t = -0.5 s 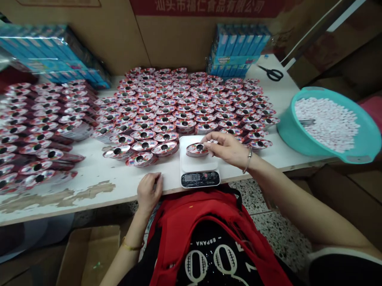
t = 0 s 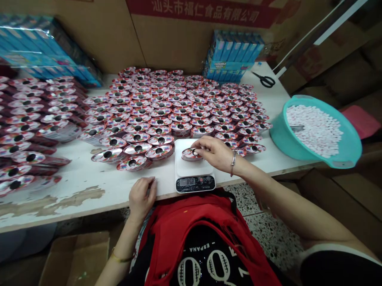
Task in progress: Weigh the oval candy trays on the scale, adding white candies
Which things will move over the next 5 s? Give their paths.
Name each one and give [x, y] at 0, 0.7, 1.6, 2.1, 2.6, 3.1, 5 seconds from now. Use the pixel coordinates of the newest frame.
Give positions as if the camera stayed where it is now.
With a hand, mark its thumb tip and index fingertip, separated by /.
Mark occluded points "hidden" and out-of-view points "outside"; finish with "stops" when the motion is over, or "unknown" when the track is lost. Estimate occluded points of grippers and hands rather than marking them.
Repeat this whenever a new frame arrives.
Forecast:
oval red candy tray: [192, 154] [192, 154] [192, 154] [204, 155] [195, 156] [195, 156] [89, 148]
handful of white candies: [210, 148] [213, 149] [211, 166] [211, 175] [206, 172] [208, 170] [217, 181]
left hand: [156, 183]/[155, 179] [157, 182]/[156, 179] [184, 170]/[180, 156] [198, 162]/[202, 157] [193, 162]/[198, 159] [193, 164]/[203, 161] unknown
right hand: [196, 149]/[192, 151] [212, 148]/[210, 145] [215, 150]/[216, 155] [210, 161]/[209, 165] [205, 161]/[203, 162] [206, 160]/[206, 163] [211, 168]/[207, 169]

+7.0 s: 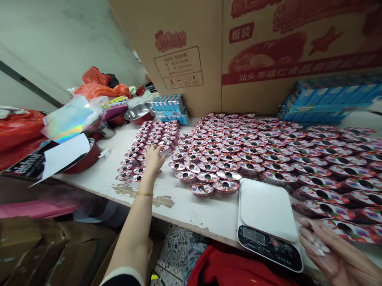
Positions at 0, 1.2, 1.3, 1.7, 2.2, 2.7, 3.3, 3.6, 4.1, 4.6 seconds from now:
oval red candy tray: [162, 151] [271, 195] stops
handful of white candies: hidden [322, 251] [326, 254] [316, 210] hidden hidden hidden hidden hidden hidden
left hand: [165, 155]/[165, 150] [249, 212]/[253, 202] [234, 216]/[236, 208] [221, 213]/[221, 207] [220, 213]/[220, 206] [220, 213]/[221, 207] [230, 217]/[232, 208] [271, 222]/[275, 200] [258, 207]/[264, 190] [223, 214]/[223, 204]

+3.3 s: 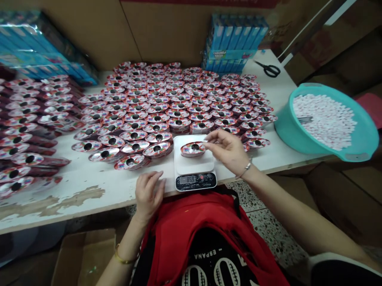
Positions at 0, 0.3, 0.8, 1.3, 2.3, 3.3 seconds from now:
handful of white candies: hidden hidden hidden hidden [212, 144] [234, 148]
left hand: [163, 181]/[163, 171] [194, 169]/[193, 150] [181, 162]/[181, 145] [158, 180]/[156, 172] [160, 180]/[157, 174] [197, 155]/[198, 138]
right hand: [202, 143]/[206, 141] [230, 125]/[227, 125] [297, 121]/[302, 126] [305, 113]/[311, 114] [209, 138]/[210, 140] [235, 147]/[232, 148]

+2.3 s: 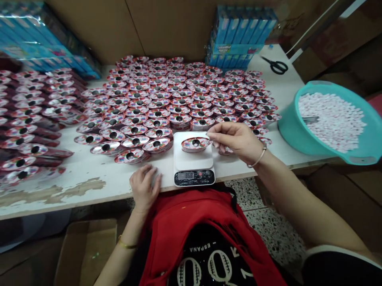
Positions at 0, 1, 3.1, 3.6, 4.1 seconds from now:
oval red candy tray: [196, 144] [195, 144] [91, 87] hidden hidden
oval red candy tray: hidden hidden hidden [53, 116] [50, 105]
handful of white candies: [211, 141] [232, 146] hidden hidden hidden
left hand: [159, 175]/[156, 169] [196, 152]/[197, 134] [87, 86]/[91, 80] [49, 122]/[49, 116] [56, 113]/[47, 107]
right hand: [207, 135]/[209, 137] [233, 145]/[230, 145] unknown

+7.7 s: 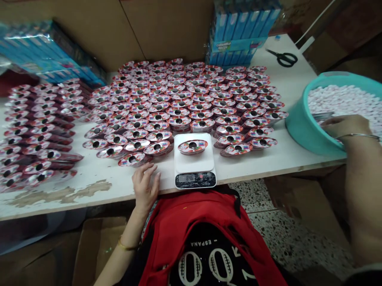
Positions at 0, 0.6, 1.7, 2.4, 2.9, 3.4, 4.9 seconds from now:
handful of white candies: hidden [199, 140] [208, 143] [210, 142] [211, 142] [236, 174] hidden
left hand: [159, 175]/[157, 167] [156, 174]/[155, 167] [158, 174]/[156, 167] [157, 173]/[156, 168] [157, 174]/[156, 168] [178, 161]/[174, 145] [68, 120]/[69, 117]
right hand: [316, 124]/[323, 126] [192, 143]/[191, 146] [205, 135]/[204, 131] [187, 141]/[180, 137] [211, 134]/[206, 132] [233, 167]/[234, 163] unknown

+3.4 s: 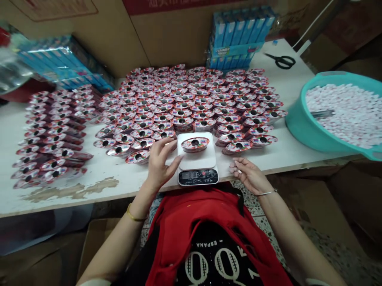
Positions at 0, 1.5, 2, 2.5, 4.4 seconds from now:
oval red candy tray: hidden [84, 116] [143, 126] [194, 146] [194, 146]
handful of white candies: [238, 170] hidden [226, 167] [228, 178] hidden
left hand: [182, 156]/[179, 141] [82, 120]/[83, 117] [135, 130]/[130, 119] [192, 153]/[192, 135] [168, 167]/[168, 158]

